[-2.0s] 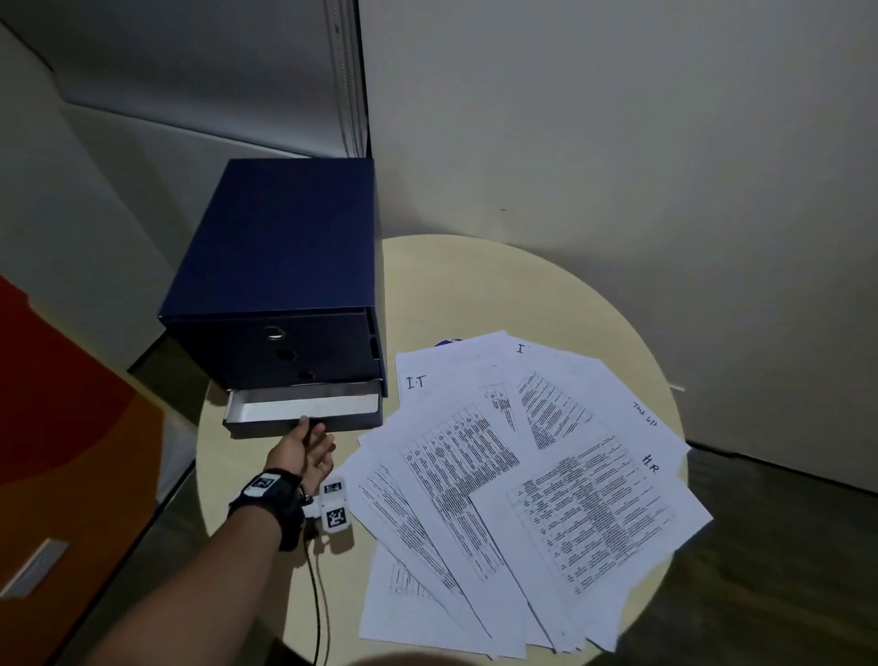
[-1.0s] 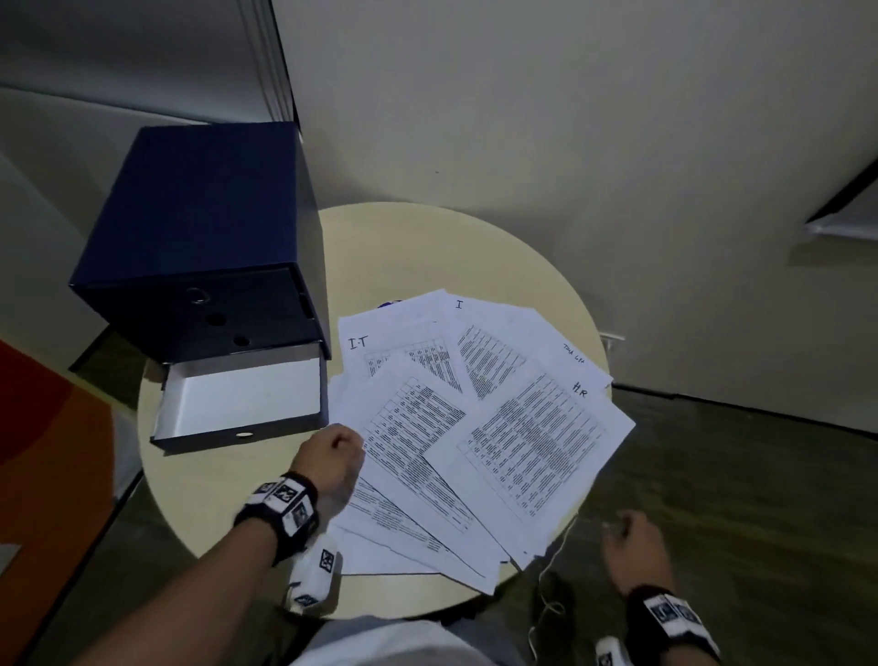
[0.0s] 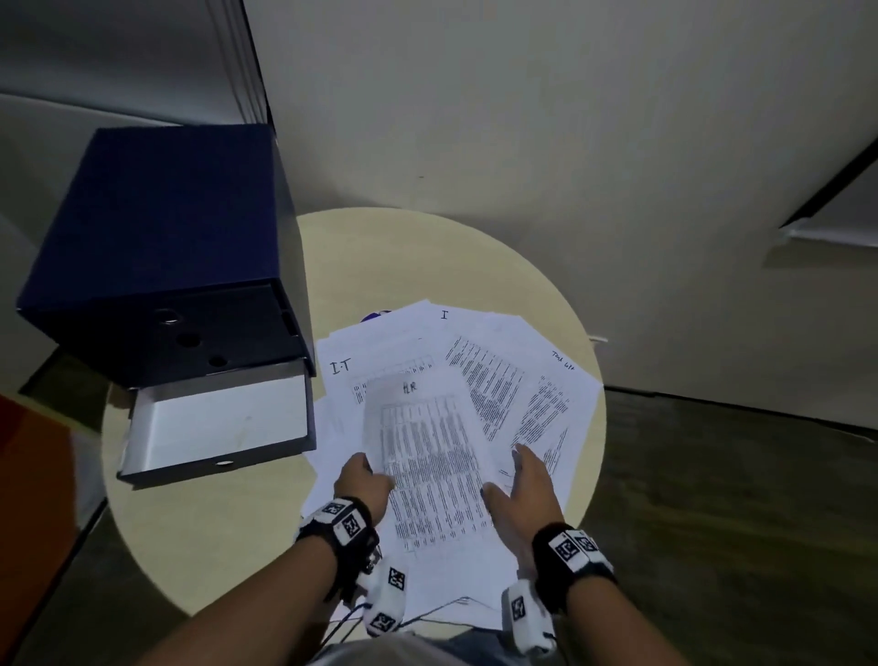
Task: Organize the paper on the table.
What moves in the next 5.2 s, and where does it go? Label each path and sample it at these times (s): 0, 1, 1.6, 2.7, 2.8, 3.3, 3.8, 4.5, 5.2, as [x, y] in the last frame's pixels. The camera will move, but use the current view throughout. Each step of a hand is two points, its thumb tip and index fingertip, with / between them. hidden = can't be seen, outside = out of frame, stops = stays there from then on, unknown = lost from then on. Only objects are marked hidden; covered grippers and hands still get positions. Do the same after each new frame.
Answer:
stack of printed paper sheets: [436, 474] [488, 428] [458, 457] [467, 434] [482, 394] [472, 384] [505, 441] [474, 460] [440, 473]
left hand: [386, 479]/[377, 476] [385, 427]/[359, 415] [373, 430]/[352, 454] [384, 459]/[382, 452] [382, 434]/[384, 415] [406, 427]/[404, 409] [371, 502]/[374, 458] [353, 396]/[343, 406] [383, 446]/[349, 413]
right hand: [488, 483]/[518, 446] [517, 457]/[532, 440] [517, 433]/[511, 424] [494, 467]/[500, 463] [503, 431]/[511, 436] [498, 439]/[493, 451] [542, 488]/[544, 492] [528, 509]/[525, 514] [517, 487]/[525, 475]

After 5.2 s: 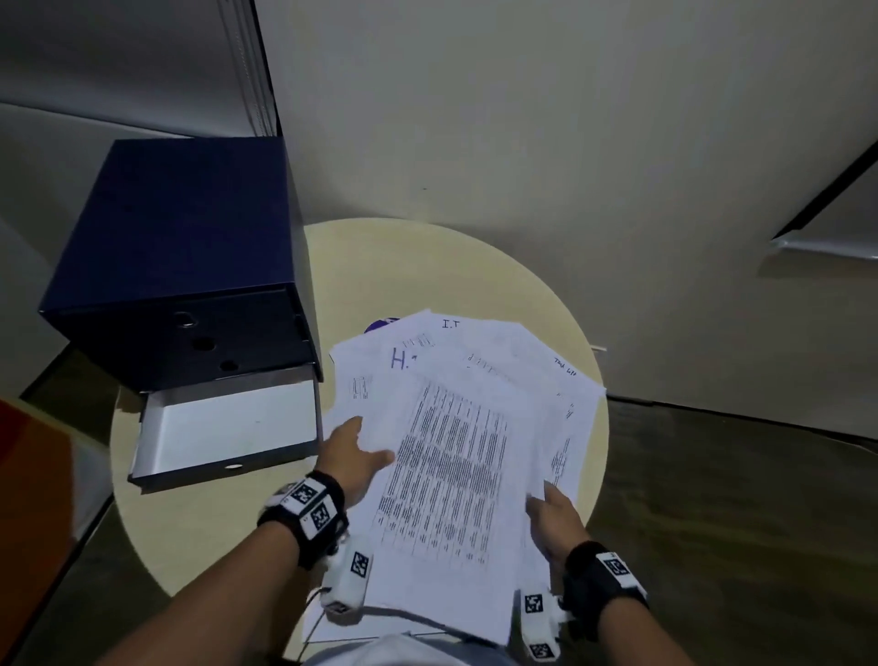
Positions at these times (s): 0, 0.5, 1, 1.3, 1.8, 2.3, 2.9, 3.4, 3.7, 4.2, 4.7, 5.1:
stack of printed paper sheets: [446, 478] [453, 478] [409, 489] [409, 490] [406, 492] [406, 492] [405, 490] [434, 481] [428, 473] [477, 337] [480, 401] [483, 409]
left hand: [393, 448]/[359, 417] [398, 449]/[373, 426] [355, 486]/[349, 483] [357, 485]/[345, 479] [356, 485]/[342, 478] [355, 487]/[343, 482] [355, 486]/[344, 481] [354, 458]/[342, 476] [364, 474]/[361, 459] [389, 385]/[378, 390] [405, 433]/[399, 410] [401, 442]/[397, 428]
right hand: [524, 490]/[531, 479] [503, 487]/[503, 461] [516, 463]/[539, 450] [502, 455]/[556, 464] [564, 466]/[555, 464] [545, 453]/[562, 466] [618, 402]/[623, 395] [499, 480]/[501, 491] [462, 496]/[486, 509] [507, 410]/[512, 429] [485, 450]/[487, 437] [500, 435]/[522, 454]

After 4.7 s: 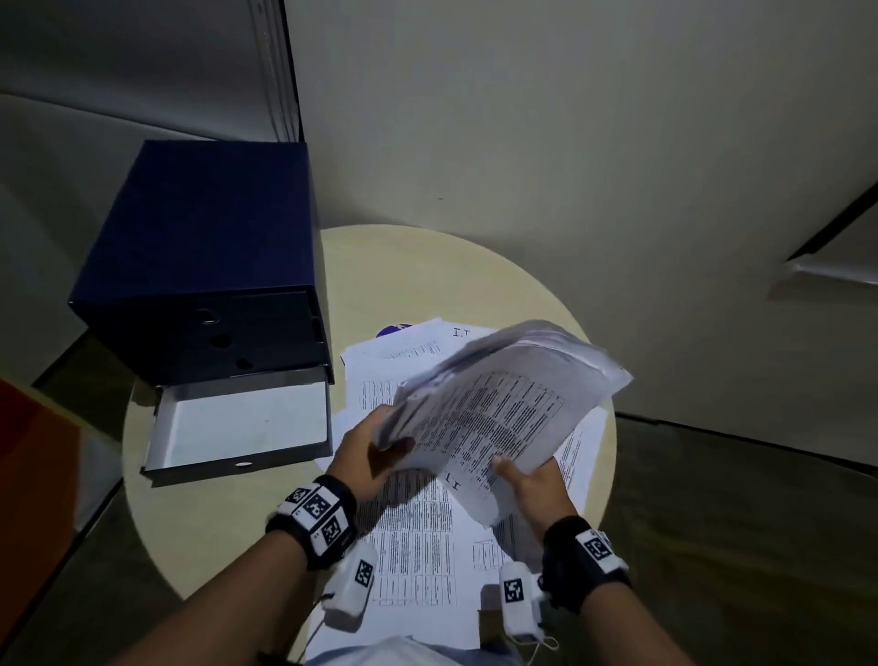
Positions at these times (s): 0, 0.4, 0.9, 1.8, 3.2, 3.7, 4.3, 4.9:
stack of printed paper sheets: [491, 409] [493, 418] [513, 471] [500, 492] [423, 510] [421, 511] [418, 514] [432, 503]
left hand: [417, 438]/[411, 414] [411, 447]/[407, 432] [378, 500]/[351, 463] [367, 340]/[365, 327] [371, 493]/[342, 455] [374, 491]/[347, 465] [373, 491]/[355, 473] [379, 476]/[351, 468]
right hand: [493, 459]/[496, 446] [510, 444]/[530, 465] [555, 509]/[567, 513] [538, 518]/[550, 525] [542, 468]/[541, 472] [640, 429]/[639, 417] [575, 452]/[569, 457] [501, 525]/[489, 516]

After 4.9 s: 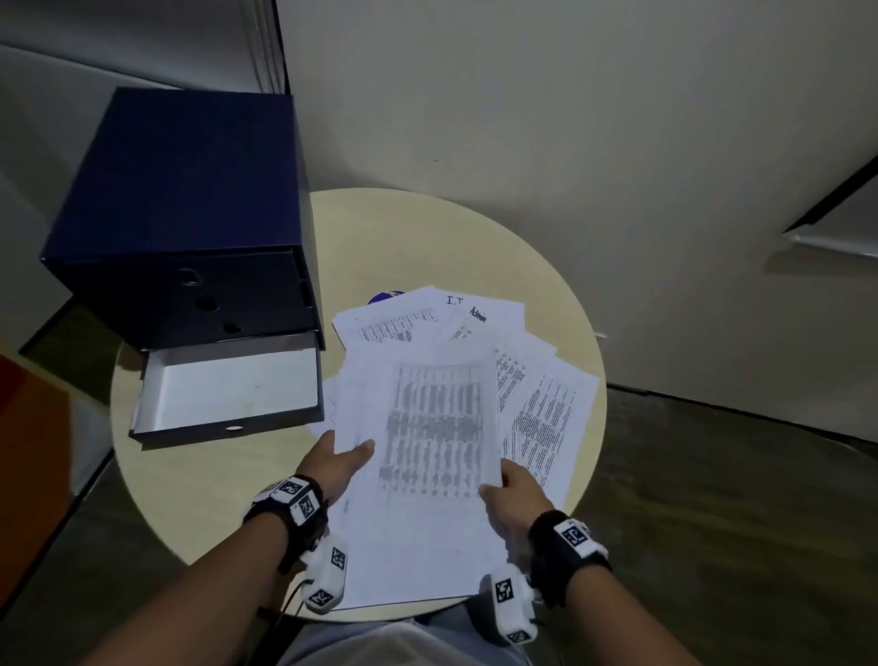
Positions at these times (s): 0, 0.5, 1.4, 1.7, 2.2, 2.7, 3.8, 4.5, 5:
stack of printed paper sheets: [423, 467] [415, 468] [414, 472] [416, 470] [437, 450] [415, 473] [418, 470] [442, 458] [428, 461]
left hand: [371, 441]/[343, 434] [359, 463]/[354, 443] [358, 467]/[347, 441] [357, 469]/[356, 447] [366, 445]/[356, 438] [360, 463]/[356, 447] [361, 465]/[359, 449] [363, 466]/[359, 448] [381, 455]/[366, 435]
right hand: [490, 488]/[479, 480] [516, 452]/[522, 453] [523, 438]/[548, 439] [590, 412]/[595, 410] [501, 465]/[524, 434] [538, 468]/[574, 460] [586, 464]/[590, 467] [537, 410]/[546, 402] [459, 510]/[487, 461]

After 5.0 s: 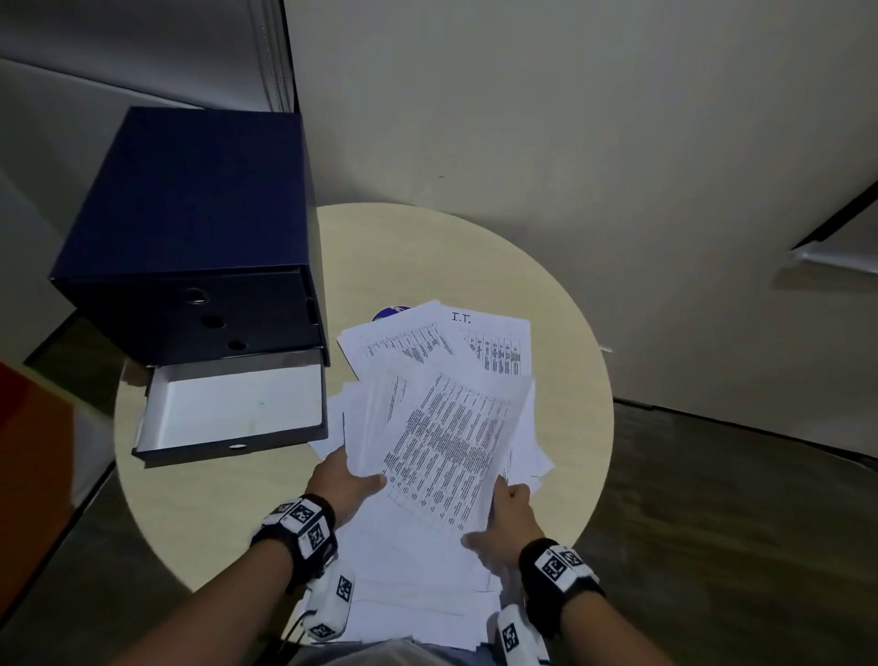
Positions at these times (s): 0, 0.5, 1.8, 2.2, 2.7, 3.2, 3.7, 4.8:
stack of printed paper sheets: [432, 481] [477, 380] [539, 468] [497, 492] [495, 501] [487, 511] [497, 517] [506, 463]
left hand: [385, 475]/[370, 454] [395, 411]/[392, 372] [387, 455]/[366, 434] [370, 449]/[372, 455] [335, 335]/[341, 328] [417, 443]/[408, 454] [387, 424]/[366, 418] [448, 408]/[440, 392]
right hand: [463, 533]/[492, 481] [518, 418]/[532, 446] [585, 499]/[594, 503] [552, 510]/[558, 510] [549, 509]/[553, 511] [589, 469]/[570, 482] [557, 531]/[559, 501] [596, 489]/[575, 502]

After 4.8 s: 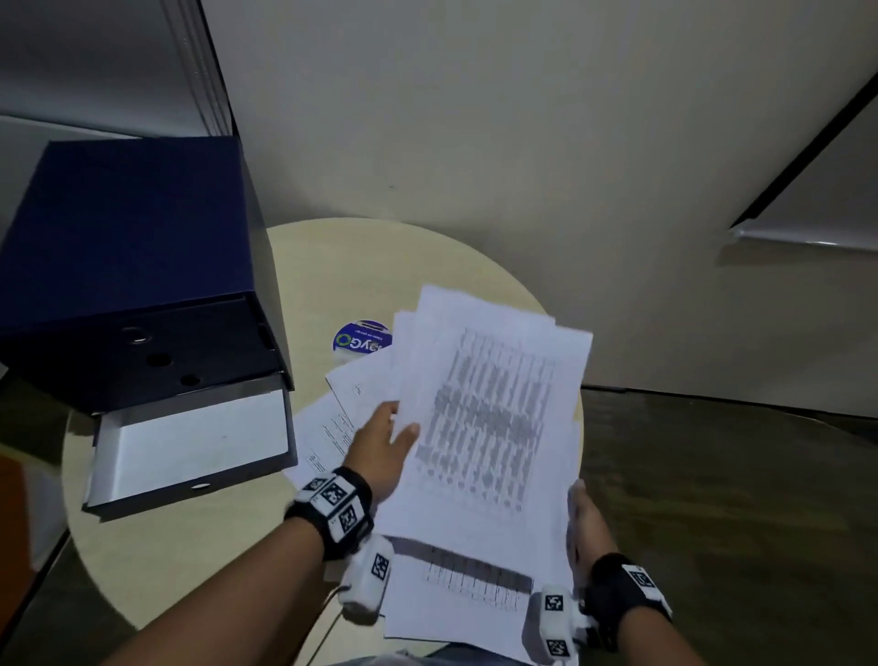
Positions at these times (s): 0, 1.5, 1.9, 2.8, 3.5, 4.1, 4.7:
stack of printed paper sheets: [480, 467] [497, 516] [493, 516] [500, 516] [497, 514] [453, 479] [446, 500]
left hand: [416, 420]/[407, 404] [309, 375]/[313, 351] [398, 439]/[395, 418] [394, 450]/[349, 428] [376, 400]/[338, 334] [371, 451]/[310, 390] [345, 478]/[366, 453]
right hand: [570, 481]/[554, 496] [545, 535]/[544, 505] [575, 478]/[549, 484] [547, 540]/[546, 509] [551, 536]/[548, 509] [515, 519]/[512, 503] [516, 491]/[544, 490]

